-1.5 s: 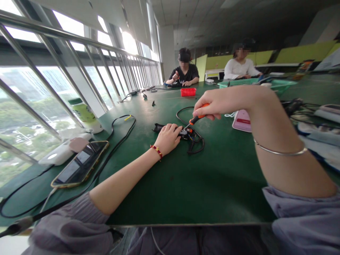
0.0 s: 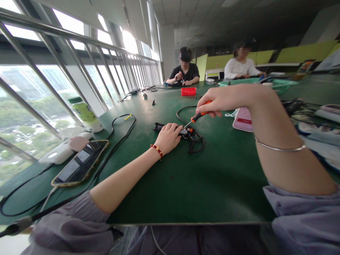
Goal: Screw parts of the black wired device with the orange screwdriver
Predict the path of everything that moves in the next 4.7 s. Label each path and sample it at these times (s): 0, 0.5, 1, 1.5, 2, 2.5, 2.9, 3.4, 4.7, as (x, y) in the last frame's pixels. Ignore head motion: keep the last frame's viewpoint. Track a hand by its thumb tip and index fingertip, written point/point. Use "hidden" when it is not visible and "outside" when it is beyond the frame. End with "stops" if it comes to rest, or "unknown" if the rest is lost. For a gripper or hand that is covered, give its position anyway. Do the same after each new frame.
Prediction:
orange and black screwdriver: (196, 118) (197, 113) (198, 118) (199, 129) (198, 126) (195, 124) (196, 123) (197, 127) (196, 126)
left hand: (180, 136)/(183, 128) (180, 136)/(183, 127) (178, 135)/(179, 125) (178, 136)/(176, 127) stops
right hand: (194, 113)/(201, 118) (194, 113)/(194, 112) (191, 117)/(191, 107) (190, 129)/(192, 118) (194, 127)/(192, 116) (195, 127)/(194, 113) (196, 127)/(193, 112) (194, 128)/(191, 116) (192, 128)/(191, 117)

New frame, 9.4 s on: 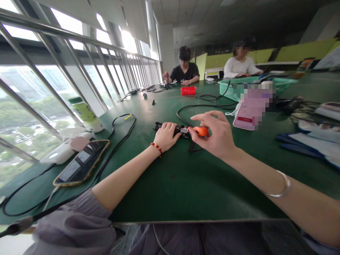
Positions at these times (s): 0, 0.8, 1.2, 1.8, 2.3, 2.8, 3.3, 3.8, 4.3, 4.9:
orange and black screwdriver: (198, 131) (196, 123) (199, 121) (199, 118) (198, 120) (199, 122) (200, 123) (200, 123) (203, 123) (206, 120)
right hand: (193, 129)/(191, 119) (196, 126)/(194, 114) (198, 122)/(198, 108) (200, 122)/(199, 106) (198, 125)/(195, 110) (199, 125)/(195, 110) (198, 125)/(195, 112) (197, 125)/(195, 112) (199, 122)/(200, 121) (205, 117)/(207, 118)

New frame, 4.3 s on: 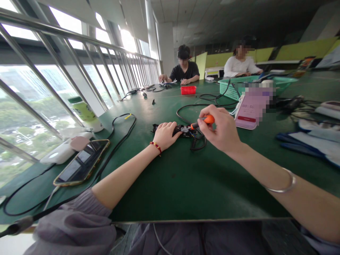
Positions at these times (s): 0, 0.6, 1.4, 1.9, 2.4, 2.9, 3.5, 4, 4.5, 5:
orange and black screwdriver: (202, 122) (205, 120) (205, 121) (207, 120) (212, 124) (210, 121) (209, 122) (207, 124) stops
right hand: (199, 121)/(200, 120) (204, 116)/(207, 117) (205, 116)/(207, 118) (208, 113)/(207, 118) (213, 123)/(211, 115) (212, 125)/(210, 111) (211, 126)/(209, 110) (208, 126)/(208, 111) stops

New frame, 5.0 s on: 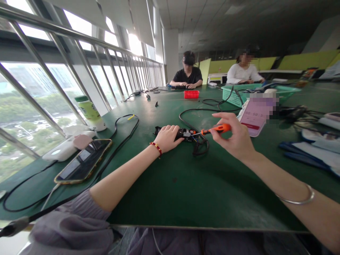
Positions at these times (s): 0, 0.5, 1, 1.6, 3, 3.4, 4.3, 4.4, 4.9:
orange and black screwdriver: (213, 130) (201, 146) (198, 148) (198, 149) (206, 132) stops
black wired device: (178, 133) (169, 135) (135, 125) (130, 121) (180, 137) stops
left hand: (183, 138)/(179, 132) (170, 142)/(163, 137) (140, 130)/(131, 131) (129, 123)/(123, 120) (140, 128)/(144, 124) (141, 131)/(146, 129) (140, 135)/(144, 135) (143, 138)/(145, 138) (174, 145)/(176, 146)
right hand: (212, 132)/(212, 118) (199, 153)/(192, 147) (198, 157)/(190, 150) (199, 158)/(190, 151) (206, 141)/(200, 133) (204, 143)/(200, 133) stops

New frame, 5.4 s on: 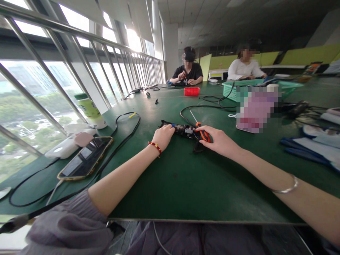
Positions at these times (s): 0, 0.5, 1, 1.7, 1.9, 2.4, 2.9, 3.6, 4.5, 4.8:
orange and black screwdriver: (202, 131) (202, 132) (200, 133) (201, 134) (201, 134) (201, 134) (201, 134) (200, 134) (203, 125) (213, 115)
left hand: (171, 133)/(173, 135) (182, 141)/(186, 142) (181, 132)/(184, 130) (184, 134)/(184, 134) (182, 135)/(183, 135) (181, 143)/(182, 145) (181, 141)/(183, 142) (188, 135)/(190, 136) (185, 137)/(185, 126) (187, 136)/(185, 128)
right hand: (201, 142)/(196, 132) (202, 143)/(195, 132) (202, 143)/(194, 135) (202, 143)/(194, 136) (202, 144)/(194, 136) (202, 144)/(194, 136) (202, 144)/(194, 136) (202, 143)/(194, 136) (203, 142)/(198, 125) (205, 135)/(206, 116)

